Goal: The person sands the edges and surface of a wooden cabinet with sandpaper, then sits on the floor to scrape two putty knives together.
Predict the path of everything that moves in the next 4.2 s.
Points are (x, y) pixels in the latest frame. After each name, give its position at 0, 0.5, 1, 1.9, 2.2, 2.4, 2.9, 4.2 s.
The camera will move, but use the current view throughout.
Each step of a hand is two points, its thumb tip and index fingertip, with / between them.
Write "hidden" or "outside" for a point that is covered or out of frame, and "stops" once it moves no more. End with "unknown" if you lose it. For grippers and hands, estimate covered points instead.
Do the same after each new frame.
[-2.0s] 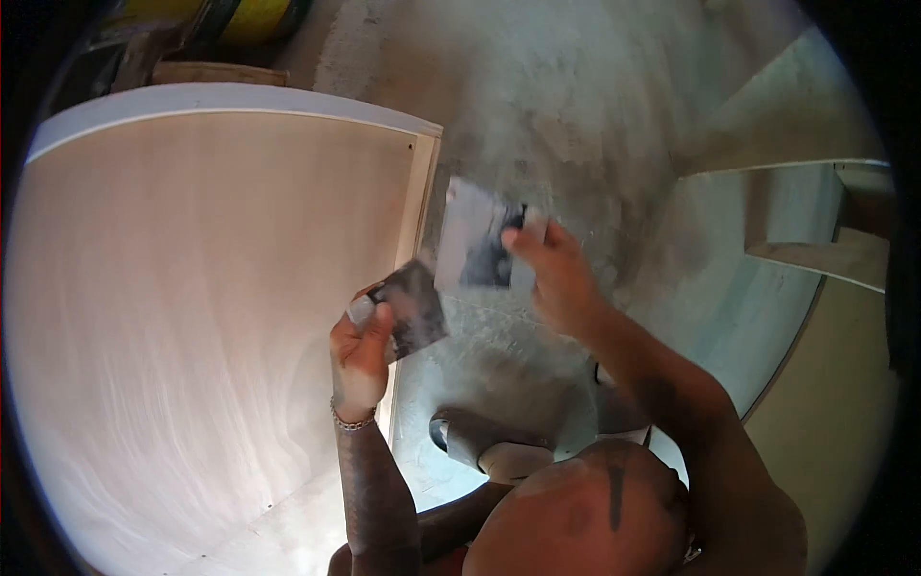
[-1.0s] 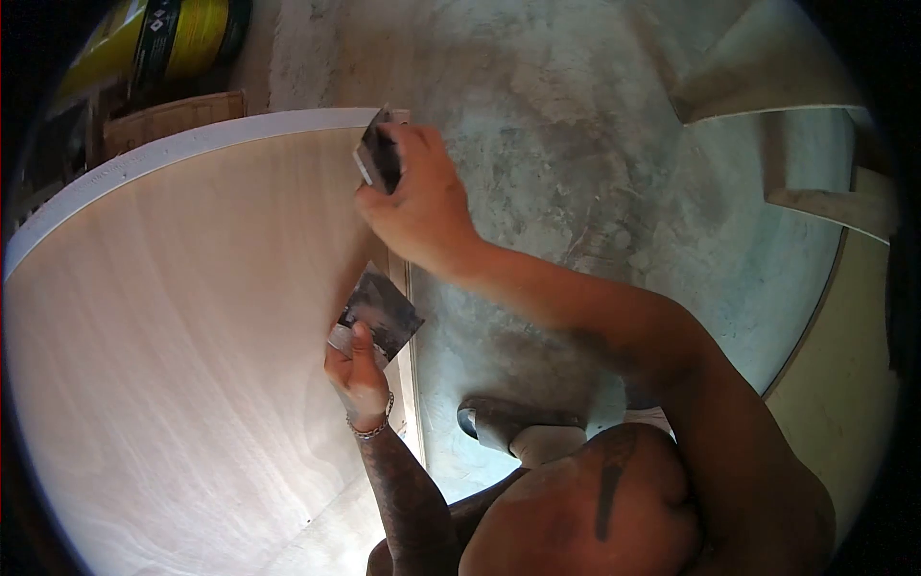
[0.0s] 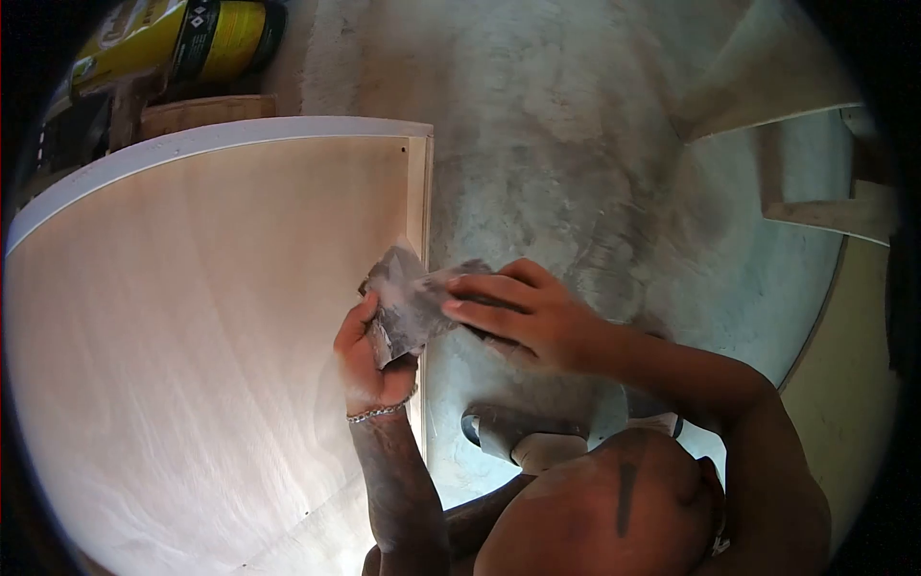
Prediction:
dark metal putty knife: (401, 302) (369, 289) (374, 319) (374, 314) (372, 314) (369, 313) (368, 315) (388, 327)
metal putty knife with pale filler coating: (468, 288) (462, 290) (461, 159) (467, 220) (429, 155) (452, 201) (450, 177) (402, 152)
left hand: (362, 300)/(381, 282) (351, 308)/(354, 278) (358, 321)/(370, 324) (353, 322)/(368, 324) (349, 322)/(365, 322) (350, 321)/(366, 325) (352, 324)/(366, 321) (353, 330)/(366, 309)
right hand: (499, 321)/(451, 304) (484, 292)/(464, 266) (474, 182)/(463, 151) (459, 233)/(452, 180) (435, 178)/(434, 141) (461, 187)/(451, 174) (456, 153)/(451, 152) (389, 117)/(399, 120)

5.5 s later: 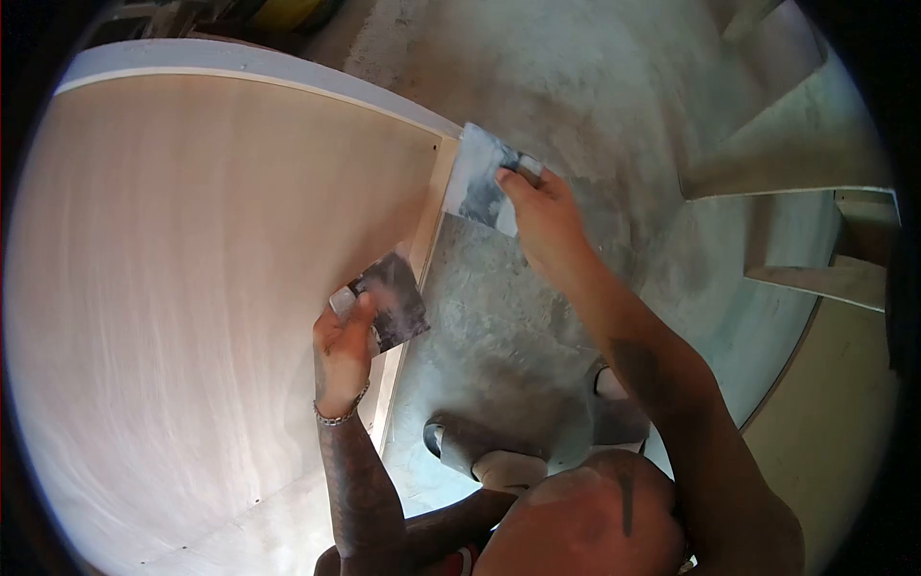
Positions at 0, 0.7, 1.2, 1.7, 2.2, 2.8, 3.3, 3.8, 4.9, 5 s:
dark metal putty knife: (384, 302) (390, 305) (389, 309) (392, 310) (394, 310) (388, 309) (393, 303) (301, 388) (426, 344) (426, 341)
metal putty knife with pale filler coating: (488, 181) (480, 170) (473, 171) (470, 166) (446, 308) (448, 166) (434, 171) (517, 353) (483, 181) (482, 180)
left hand: (365, 296)/(378, 286) (365, 301)/(378, 296) (366, 304)/(378, 295) (370, 305)/(383, 301) (357, 294)/(378, 280) (348, 300)/(369, 280) (356, 304)/(371, 288) (275, 387)/(300, 370) (409, 341)/(423, 338) (408, 339)/(420, 333)
right hand: (503, 171)/(491, 163) (480, 164)/(471, 152) (465, 170)/(457, 152) (466, 170)/(460, 145) (488, 335)/(448, 301) (453, 183)/(443, 162) (456, 180)/(442, 159) (536, 367)/(513, 343) (502, 166)/(503, 156) (500, 165)/(499, 153)

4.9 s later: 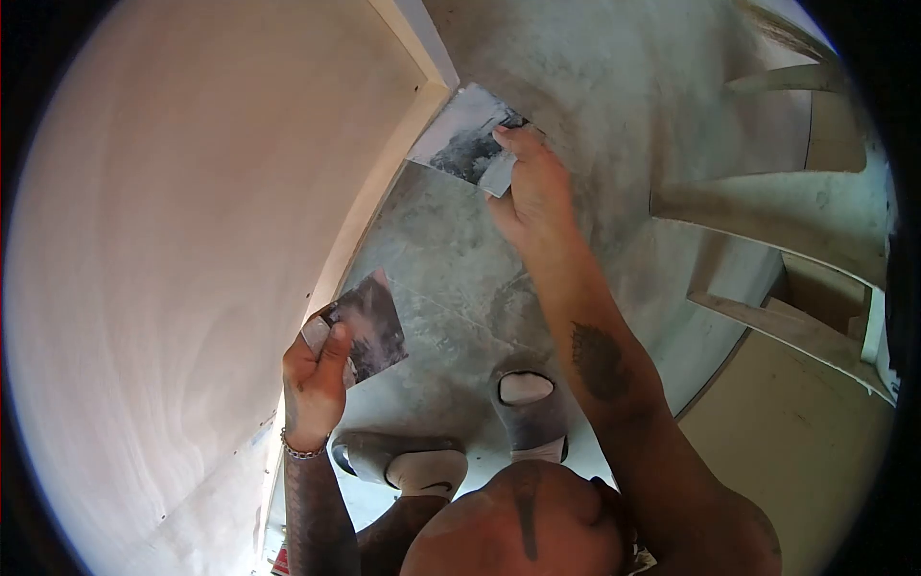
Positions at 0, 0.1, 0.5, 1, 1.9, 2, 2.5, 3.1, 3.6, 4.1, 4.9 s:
dark metal putty knife: (361, 328) (361, 323) (356, 327) (360, 328) (367, 331) (367, 331) (361, 332) (352, 344) (329, 392) (319, 364) outside
metal putty knife with pale filler coating: (469, 140) (468, 138) (468, 121) (479, 126) (440, 151) (458, 157) (492, 132) (442, 366) (509, 101) (421, 344) (363, 394)
left hand: (342, 323)/(355, 319) (340, 320)/(351, 312) (331, 325)/(347, 326) (340, 326)/(353, 327) (346, 324)/(356, 322) (347, 330)/(356, 327) (344, 329)/(357, 327) (308, 328)/(338, 317) (305, 384)/(319, 372) (281, 350)/(307, 333) outside
right hand: (500, 129)/(500, 119) (498, 127)/(496, 114) (493, 84)/(485, 82) (501, 110)/(496, 99) (429, 169)/(452, 116) (450, 171)/(463, 128) (495, 116)/(492, 102) (472, 372)/(415, 342) (516, 106)/(508, 79) (448, 343)/(386, 327) (356, 389)/(354, 385)

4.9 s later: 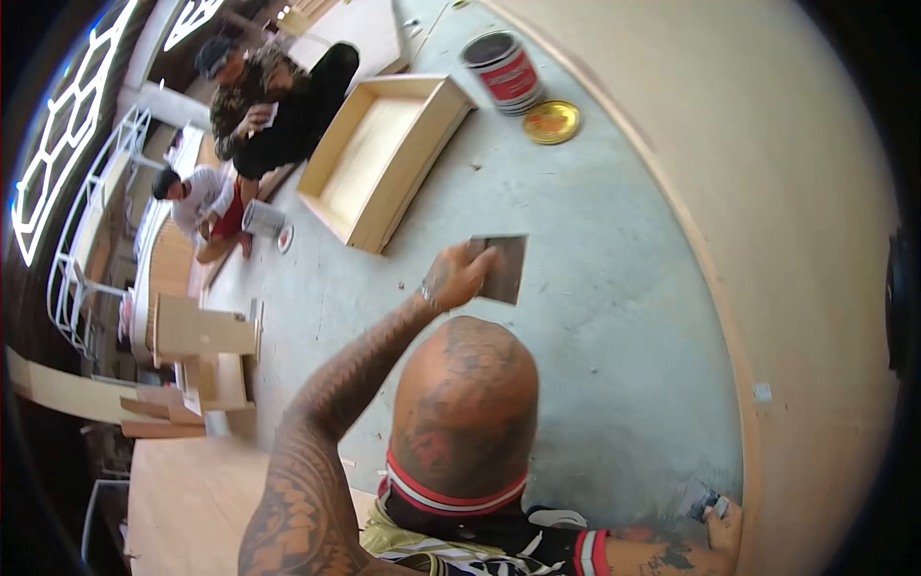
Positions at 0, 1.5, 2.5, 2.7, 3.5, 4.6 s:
dark metal putty knife: (498, 268) (406, 219) (418, 221) (416, 218) (420, 234) (409, 238)
metal putty knife with pale filler coating: (699, 501) (420, 216) (430, 214) (421, 226) (426, 225) (464, 183)
left hand: (494, 261)/(485, 260) (387, 215)/(409, 210) (401, 225)/(418, 218) (401, 229)/(419, 224) (408, 240)/(422, 236) (406, 241)/(403, 238)
right hand: (707, 513)/(708, 502) (428, 226)/(416, 216) (443, 224)/(428, 204) (435, 238)/(417, 221) (435, 234)/(426, 219) (464, 165)/(465, 165)

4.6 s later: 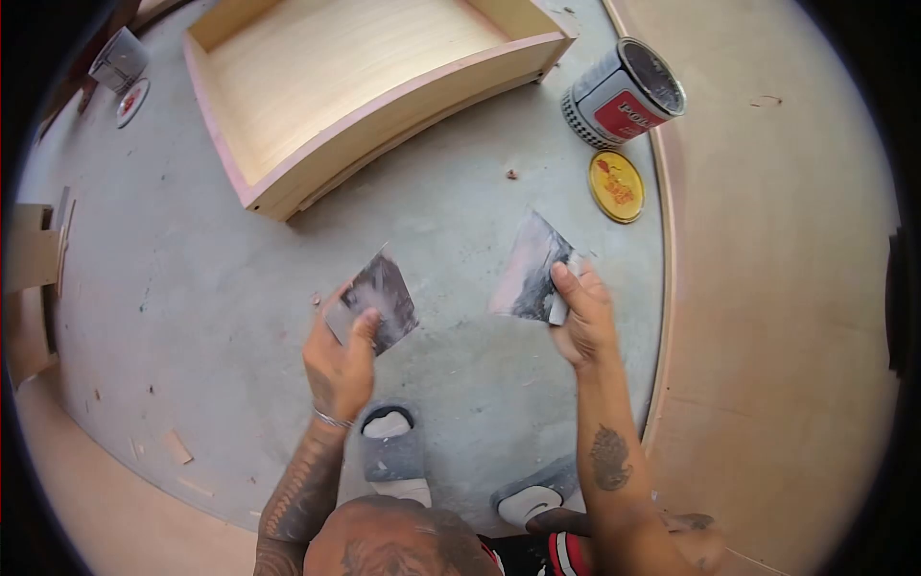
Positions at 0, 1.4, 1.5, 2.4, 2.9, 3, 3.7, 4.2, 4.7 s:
dark metal putty knife: (376, 304) (417, 279) (426, 304) (423, 293) (416, 297) (423, 303) (356, 252) (386, 289) (427, 360)
metal putty knife with pale filler coating: (537, 272) (478, 291) (522, 258) (449, 331) (472, 284) (507, 261) (481, 295) (400, 328) (503, 289)
left hand: (373, 313)/(357, 287) (398, 326)/(422, 262) (410, 353)/(445, 300) (414, 325)/(431, 276) (410, 319)/(423, 269) (406, 329)/(425, 281) (354, 257)/(349, 230) (372, 307)/(388, 322) (409, 385)/(420, 374)
right hand: (561, 251)/(553, 240) (518, 269)/(497, 270) (575, 249)/(539, 246) (467, 306)/(460, 322) (517, 278)/(499, 281) (546, 258)/(525, 255) (501, 281)/(494, 295) (422, 356)/(405, 331) (496, 289)/(489, 303)

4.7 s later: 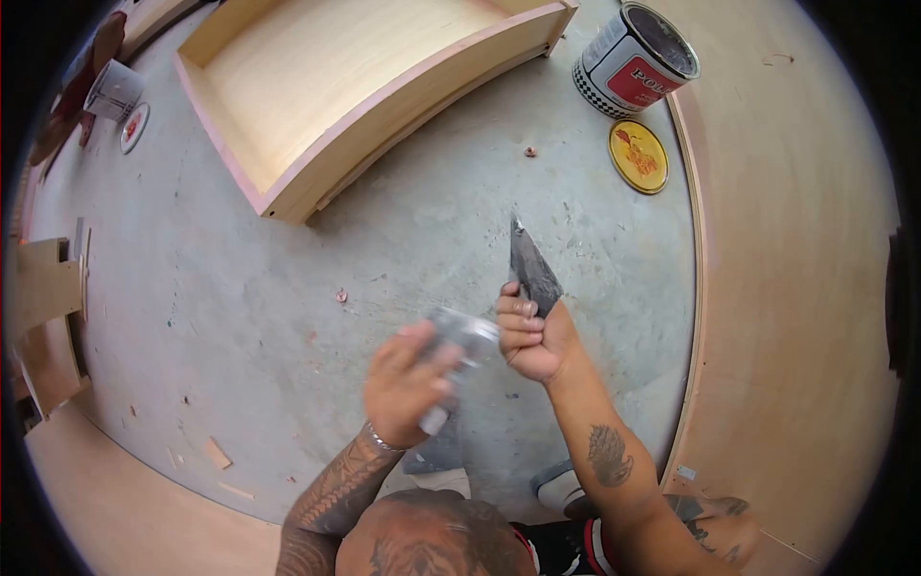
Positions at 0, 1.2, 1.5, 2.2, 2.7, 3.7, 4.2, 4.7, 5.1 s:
dark metal putty knife: (458, 353) (402, 313) (470, 298) (458, 302) (453, 278) (484, 324) (451, 287) (443, 281) (500, 302)
metal putty knife with pale filler coating: (532, 271) (555, 238) (541, 247) (537, 262) (504, 312) (505, 284) (486, 322) (530, 273) (535, 295)
left hand: (441, 379)/(451, 368) (391, 322)/(379, 327) (463, 339)/(482, 297) (450, 345)/(483, 290) (446, 328)/(484, 272) (476, 357)/(503, 312) (456, 303)/(448, 250) (436, 294)/(430, 244) (478, 334)/(510, 295)
right hand: (525, 272)/(519, 287) (586, 240)/(565, 225) (575, 260)/(555, 232) (573, 264)/(549, 241) (524, 283)/(513, 281) (563, 258)/(531, 287) (513, 289)/(503, 319) (577, 236)/(545, 255) (524, 268)/(501, 295)

